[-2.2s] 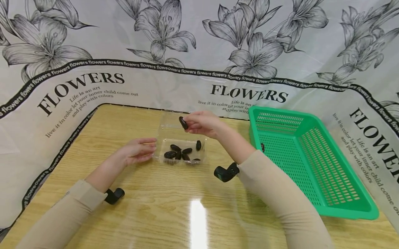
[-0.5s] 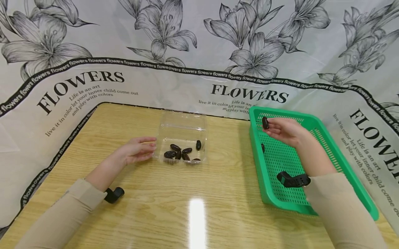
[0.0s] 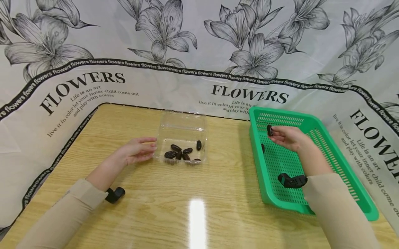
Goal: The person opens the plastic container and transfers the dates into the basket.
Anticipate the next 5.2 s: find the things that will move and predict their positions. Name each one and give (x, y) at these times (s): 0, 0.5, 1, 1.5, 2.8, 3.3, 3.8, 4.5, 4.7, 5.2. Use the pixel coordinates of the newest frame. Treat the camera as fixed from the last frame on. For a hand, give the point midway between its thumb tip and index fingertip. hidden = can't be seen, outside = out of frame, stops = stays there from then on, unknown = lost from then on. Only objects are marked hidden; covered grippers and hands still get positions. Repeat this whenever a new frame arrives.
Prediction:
dark brown date: (269, 131) (269, 140) (269, 146) (267, 149) stops
right hand: (276, 129) (274, 138) (273, 144) (275, 144) (246, 115) (218, 121) (194, 133) (182, 144) stops

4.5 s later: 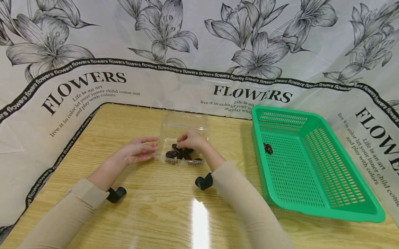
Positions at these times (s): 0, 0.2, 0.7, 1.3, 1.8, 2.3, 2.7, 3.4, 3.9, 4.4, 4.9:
dark brown date: (176, 147) (176, 147) (175, 147) (176, 143) (178, 140) (180, 133) (183, 128) (195, 125) (209, 123) (220, 122) (232, 122)
right hand: (183, 144) (182, 145) (182, 146) (182, 142) (184, 139) (186, 132) (189, 127) (202, 124) (216, 122) (227, 121) (239, 120)

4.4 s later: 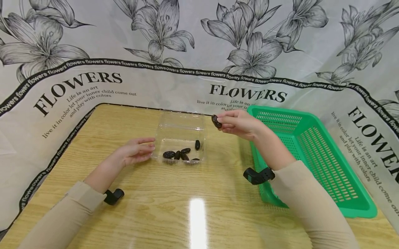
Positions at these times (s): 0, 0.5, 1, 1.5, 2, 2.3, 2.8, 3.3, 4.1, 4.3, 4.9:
dark brown date: (216, 122) (228, 121) (242, 125) (250, 126) (257, 128) (263, 131) (267, 141) (271, 146) (271, 151) stops
right hand: (223, 120) (235, 119) (249, 123) (257, 125) (265, 127) (270, 129) (272, 139) (274, 145) (278, 143) (276, 137) (254, 118)

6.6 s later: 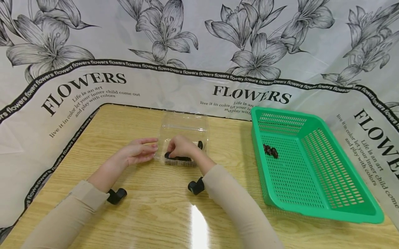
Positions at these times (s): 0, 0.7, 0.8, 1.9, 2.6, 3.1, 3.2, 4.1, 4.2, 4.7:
dark brown date: (169, 155) (173, 140) (174, 138) (205, 121) (251, 121) (278, 133) (281, 140) (285, 155) stops
right hand: (176, 155) (179, 139) (180, 138) (211, 121) (257, 119) (281, 130) (283, 138) (289, 147) (286, 142) (257, 120)

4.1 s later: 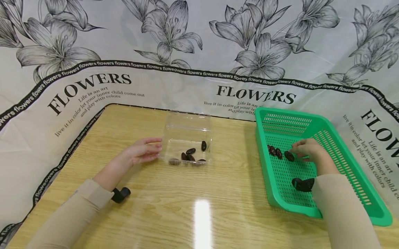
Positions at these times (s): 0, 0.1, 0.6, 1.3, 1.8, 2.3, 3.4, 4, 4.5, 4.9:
dark brown date: (191, 151) (191, 151) (191, 151) (191, 151) (191, 151) (188, 150) (185, 144) (190, 136) (204, 128) (223, 125)
right hand: (294, 147) (291, 142) (261, 120) (207, 135) (195, 146) (193, 151) (189, 142) (195, 133) (209, 125) (227, 122)

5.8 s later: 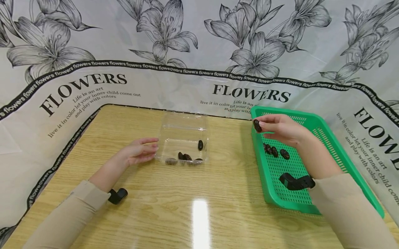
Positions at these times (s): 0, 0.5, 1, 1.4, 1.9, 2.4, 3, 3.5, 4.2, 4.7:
dark brown date: (257, 126) (276, 132) (271, 152) (270, 160) stops
right hand: (261, 123) (280, 129) (274, 148) (273, 156) (270, 141) (250, 119) (208, 130) (200, 135) (195, 137) (201, 144)

